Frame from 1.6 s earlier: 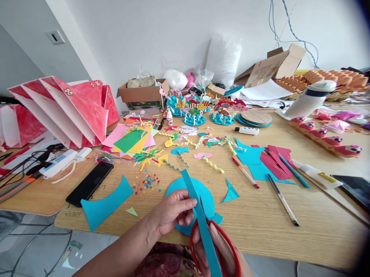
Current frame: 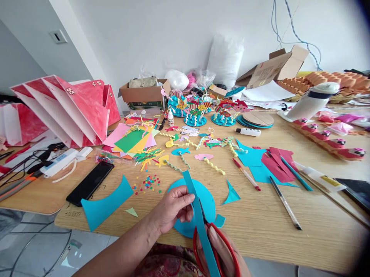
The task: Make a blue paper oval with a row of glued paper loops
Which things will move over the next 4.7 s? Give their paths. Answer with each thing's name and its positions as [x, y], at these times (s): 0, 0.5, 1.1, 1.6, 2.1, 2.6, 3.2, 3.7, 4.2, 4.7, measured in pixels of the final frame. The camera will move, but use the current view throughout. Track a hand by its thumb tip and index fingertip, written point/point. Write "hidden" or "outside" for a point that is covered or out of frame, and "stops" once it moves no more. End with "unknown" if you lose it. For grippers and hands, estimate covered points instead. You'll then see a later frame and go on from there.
blue paper strip: [200, 222] [204, 225] [202, 224] [203, 225] [204, 229] [205, 229] [203, 228] [201, 228] [202, 231] [201, 231]
left hand: [198, 196]/[193, 202] [202, 199]/[198, 207] [201, 199]/[196, 207] [196, 194]/[192, 200] [200, 200]/[197, 208] [201, 200]/[197, 208] [200, 201]/[196, 208] [196, 196]/[192, 203] [200, 202]/[197, 210] [199, 203]/[195, 210]
right hand: [207, 229]/[200, 241] [211, 222]/[196, 240] [208, 224]/[200, 248] [208, 225]/[198, 247] unknown

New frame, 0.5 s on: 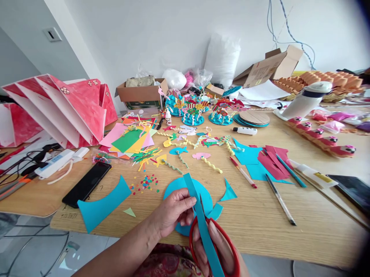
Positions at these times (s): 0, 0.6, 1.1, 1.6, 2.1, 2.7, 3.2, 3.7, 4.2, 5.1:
blue paper strip: [202, 223] [199, 222] [200, 224] [201, 227] [203, 228] [200, 226] [199, 226] [200, 229] [199, 229] [195, 231]
left hand: [199, 198]/[195, 206] [198, 198]/[194, 206] [194, 193]/[189, 199] [198, 199]/[194, 207] [199, 199]/[195, 207] [197, 200]/[193, 207] [193, 195]/[189, 201] [197, 201]/[194, 209] [196, 202]/[193, 209] [194, 198]/[190, 207]
right hand: [208, 221]/[193, 239] [205, 223]/[198, 246] [205, 223]/[195, 245] unknown

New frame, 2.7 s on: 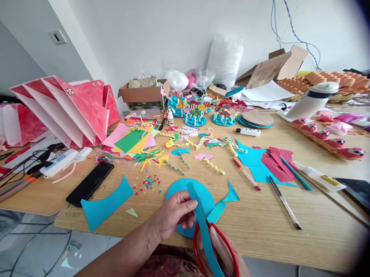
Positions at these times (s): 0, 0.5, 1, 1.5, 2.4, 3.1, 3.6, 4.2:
red-handled scissors: [209, 229] [208, 228] [209, 227] [209, 228] [207, 229] [208, 230] [209, 230] [227, 233]
blue paper strip: [203, 228] [201, 228] [202, 231] [202, 231] [197, 232] [200, 235] [200, 237] [197, 233]
narrow blue paper strip: [217, 212] [217, 212] [217, 209] [217, 209] [217, 210] [214, 208] [214, 206] [210, 205]
left hand: [200, 201]/[196, 208] [196, 196]/[192, 203] [200, 202]/[197, 210] [199, 203]/[195, 211] [197, 199]/[192, 209] [200, 204]/[193, 214] [201, 208]/[197, 218] [195, 198]/[191, 206]
right hand: [207, 229]/[202, 249] [207, 230]/[200, 240] [210, 225]/[193, 235] [207, 230]/[205, 247] [208, 228]/[206, 256] [205, 229]/[206, 261] [208, 229]/[206, 258] [228, 233]/[219, 253]

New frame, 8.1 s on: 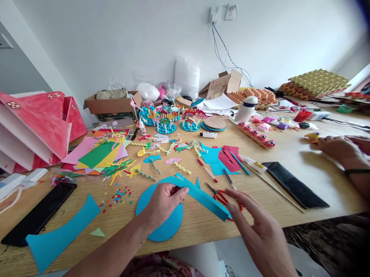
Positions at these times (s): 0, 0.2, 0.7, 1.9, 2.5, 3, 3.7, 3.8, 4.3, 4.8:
blue paper strip: [199, 196] [193, 192] [179, 186] [173, 188] [153, 196] [157, 212] [162, 197] [162, 196] [161, 190] [160, 187]
left hand: [187, 188]/[181, 199] [187, 190]/[181, 203] [181, 186]/[176, 195] [169, 183]/[165, 200] [156, 194]/[153, 212] [134, 207]/[134, 206] [134, 201]/[142, 199] [132, 199]/[139, 200] [132, 197]/[137, 200] [139, 200]/[140, 205]
right hand: [229, 204]/[224, 193] [201, 204]/[201, 210] [196, 202]/[197, 207] [182, 191]/[186, 203] [171, 208]/[167, 194] [184, 213]/[176, 201] [187, 196]/[185, 196] [186, 197]/[186, 197] [183, 197]/[182, 198] [181, 196]/[179, 198]

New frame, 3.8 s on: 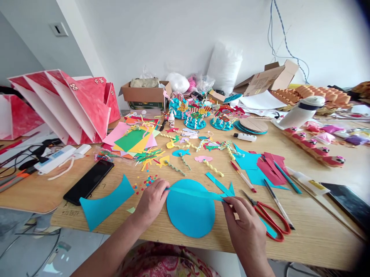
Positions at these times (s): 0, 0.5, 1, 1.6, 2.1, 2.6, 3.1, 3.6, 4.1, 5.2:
blue paper strip: [195, 193] [194, 187] [191, 183] [192, 188] [192, 202] [188, 203] [183, 195] [179, 196] stops
left hand: [165, 188]/[171, 191] [165, 187]/[169, 191] [169, 191]/[171, 196] [169, 195]/[172, 198] [171, 198]/[173, 198] [169, 197]/[173, 199] [166, 201]/[170, 197] [162, 201]/[170, 198] [165, 204]/[172, 197] [168, 205]/[171, 200]
right hand: [225, 202]/[222, 201] [220, 200]/[216, 200] [215, 198]/[211, 199] [213, 201]/[210, 202] [212, 207]/[214, 213] [191, 207]/[188, 202] [201, 196]/[189, 194] [198, 198]/[184, 192] [197, 198]/[185, 193] [184, 197]/[183, 198]

